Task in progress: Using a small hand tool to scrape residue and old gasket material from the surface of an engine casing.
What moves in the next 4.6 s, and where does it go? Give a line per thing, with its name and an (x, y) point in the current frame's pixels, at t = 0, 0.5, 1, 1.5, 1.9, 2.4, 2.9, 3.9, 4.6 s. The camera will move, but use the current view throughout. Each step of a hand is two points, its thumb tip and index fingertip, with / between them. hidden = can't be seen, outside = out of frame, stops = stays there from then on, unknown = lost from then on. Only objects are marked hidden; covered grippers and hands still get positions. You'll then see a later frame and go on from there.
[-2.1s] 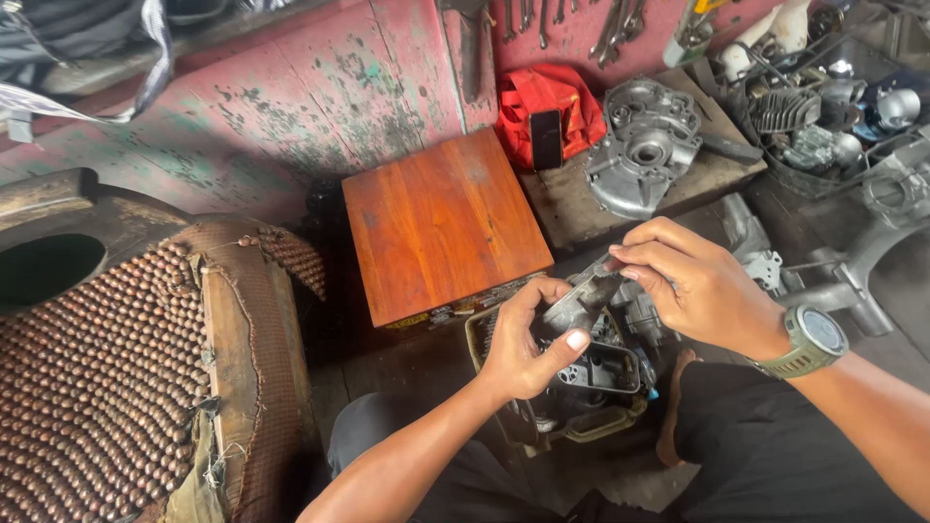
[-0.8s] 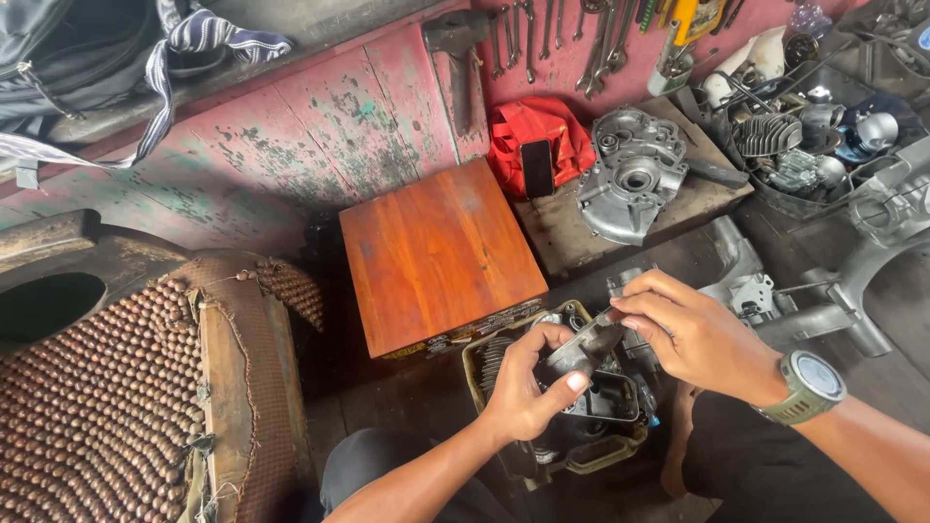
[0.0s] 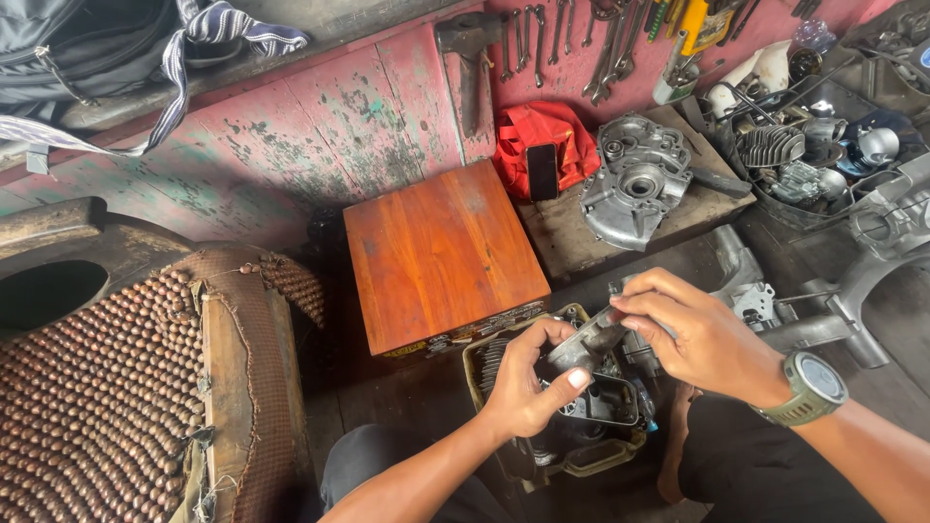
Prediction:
round grey metal engine cover: (587, 341) (574, 324) (572, 321) stops
thin red-handled scraper: (616, 314) (604, 303) (626, 277) (629, 277) (631, 266) (624, 273) (627, 273) (628, 274) (633, 263)
left hand: (584, 372)/(576, 351) (566, 358)/(563, 333) stops
right hand: (629, 324)/(613, 302) (617, 308)/(606, 299) (614, 299)/(600, 286) (614, 296)/(601, 284) (608, 292)/(602, 284) (604, 302)/(596, 289) (608, 303)/(597, 291) (611, 300)/(595, 287) (627, 283)/(605, 271)

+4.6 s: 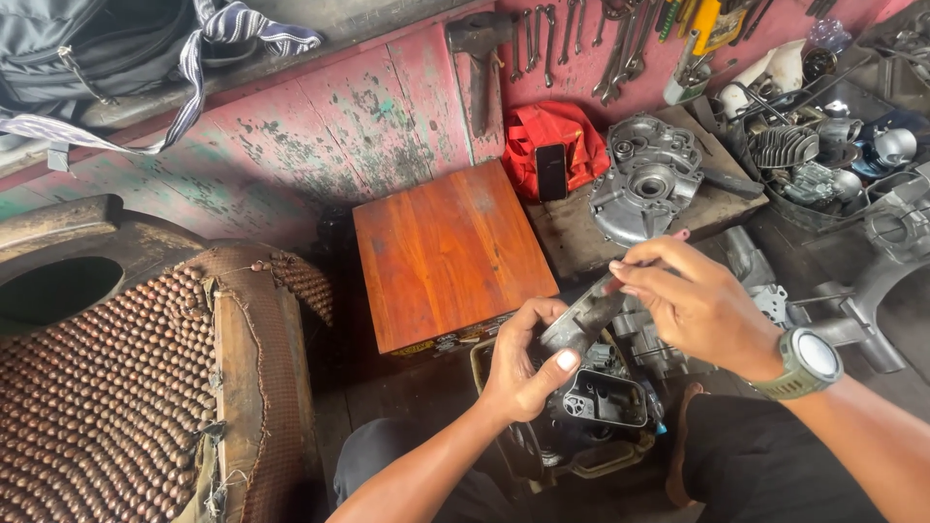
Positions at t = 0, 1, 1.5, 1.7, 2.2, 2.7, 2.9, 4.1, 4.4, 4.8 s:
round grey metal engine cover: (581, 317) (583, 320) (582, 319) (588, 317) (590, 316) (584, 319) (582, 321) (597, 328) stops
thin red-handled scraper: (645, 263) (646, 273) (644, 276) (655, 270) (655, 264) (649, 269) (646, 276) (663, 294) (673, 290) (672, 292)
left hand: (574, 353)/(571, 327) (573, 356)/(573, 325) (574, 353)/(573, 321) (574, 351)/(573, 319) (576, 353)/(575, 321) (574, 356)/(572, 325) (574, 356)/(572, 326) (590, 364)/(582, 330) (601, 378)/(585, 334) (599, 368)/(587, 333)
right hand: (638, 283)/(617, 271) (625, 296)/(613, 298) (623, 301)/(616, 300) (633, 292)/(626, 294) (636, 287)/(630, 283) (627, 292)/(621, 293) (626, 299)/(619, 294) (640, 307)/(641, 308) (647, 302)/(646, 305) (649, 310)/(646, 315)

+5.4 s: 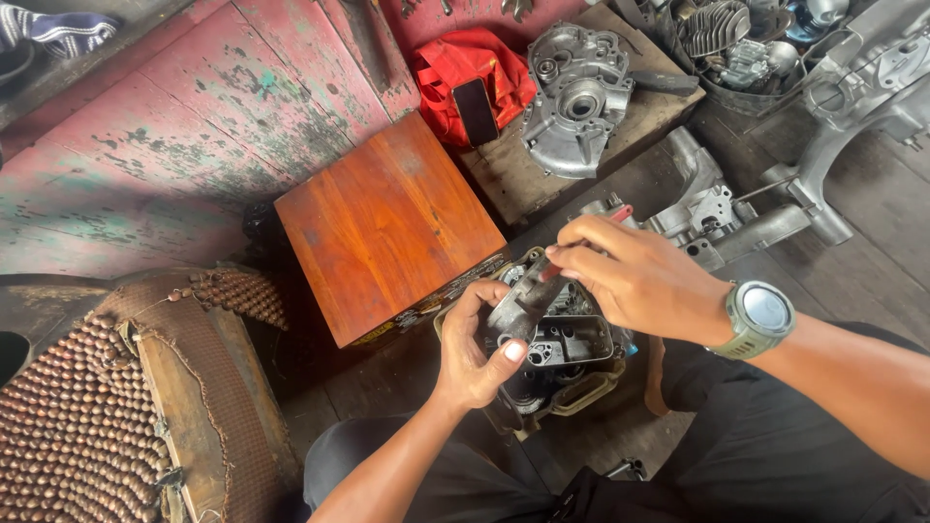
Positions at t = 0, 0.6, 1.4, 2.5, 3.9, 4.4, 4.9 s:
right hand: (571, 266)/(567, 272) (567, 272)/(562, 271) (567, 276)/(562, 275) (571, 275)/(553, 278) (571, 270)/(555, 270) (567, 265)/(553, 260) (565, 264)/(553, 259)

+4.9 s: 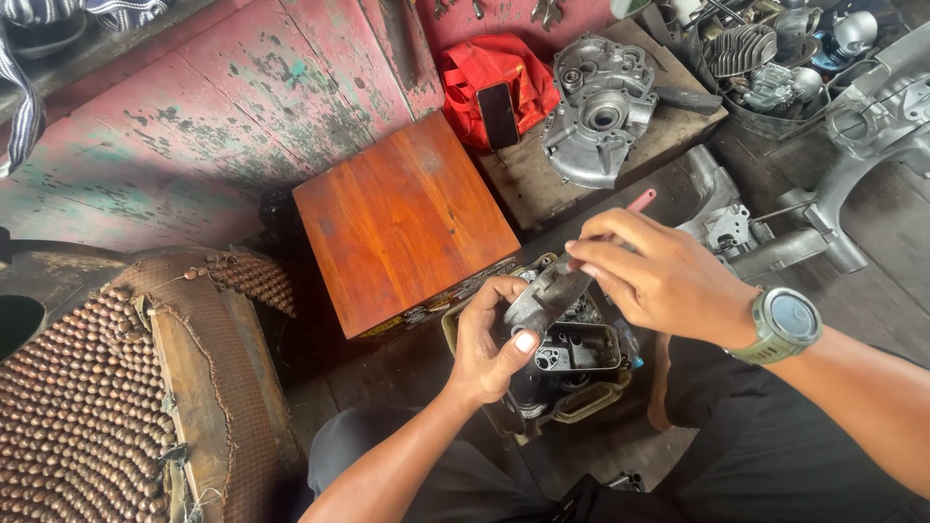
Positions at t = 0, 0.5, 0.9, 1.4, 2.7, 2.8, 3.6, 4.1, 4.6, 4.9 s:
round grey metal engine cover: (546, 296) (544, 295) (545, 294) (544, 295) (536, 289) (538, 288) (529, 280) stops
thin red-handled scraper: (613, 228) (608, 234) (611, 225) (613, 224) (604, 238) (609, 230) (597, 238) (599, 217) (602, 207) (595, 211)
left hand: (532, 337)/(531, 299) (530, 338)/(531, 299) (524, 329)/(530, 297) (526, 328)/(530, 297) (535, 339)/(525, 296) (533, 341)/(523, 297) (504, 319)/(510, 274) (471, 290)/(502, 258) stops
right hand: (591, 266)/(579, 260) (590, 277)/(572, 275) (594, 262)/(580, 259) (595, 266)/(581, 264) (585, 280)/(570, 277) (588, 273)/(574, 272) (574, 281)/(563, 278) (576, 253)/(565, 251) stops

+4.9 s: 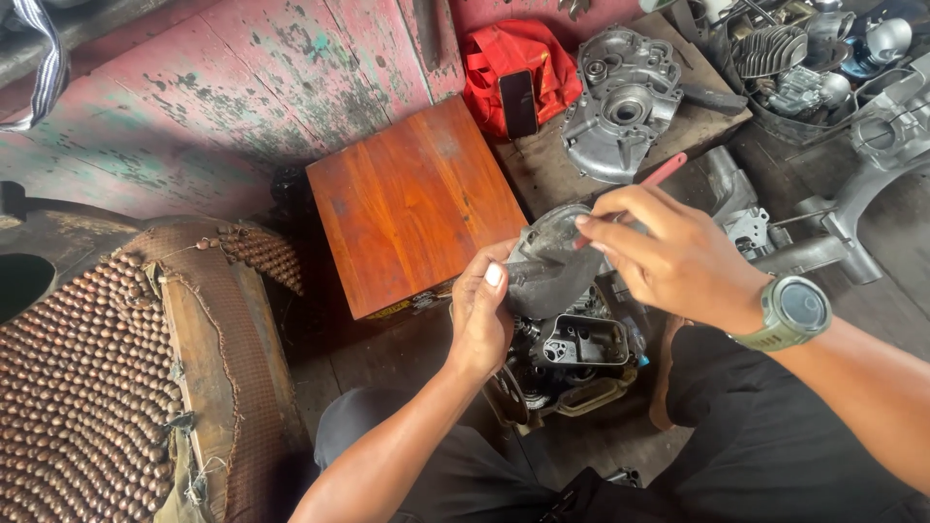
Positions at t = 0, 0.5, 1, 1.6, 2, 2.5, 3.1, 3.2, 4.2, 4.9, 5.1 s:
thin red-handled scraper: (631, 200) (619, 212) (612, 219) (607, 223) (621, 201) (617, 203) (618, 201) (615, 211) (601, 221) (623, 197) (612, 208)
right hand: (601, 240)/(593, 238) (591, 257)/(582, 257) (583, 260)/(572, 263) (579, 256)/(574, 259) (590, 240)/(584, 241) (584, 241)/(580, 246) (579, 246)/(573, 249) (580, 253)/(574, 255) (573, 266)/(566, 269) (589, 236)/(586, 239) (580, 249)/(576, 254)

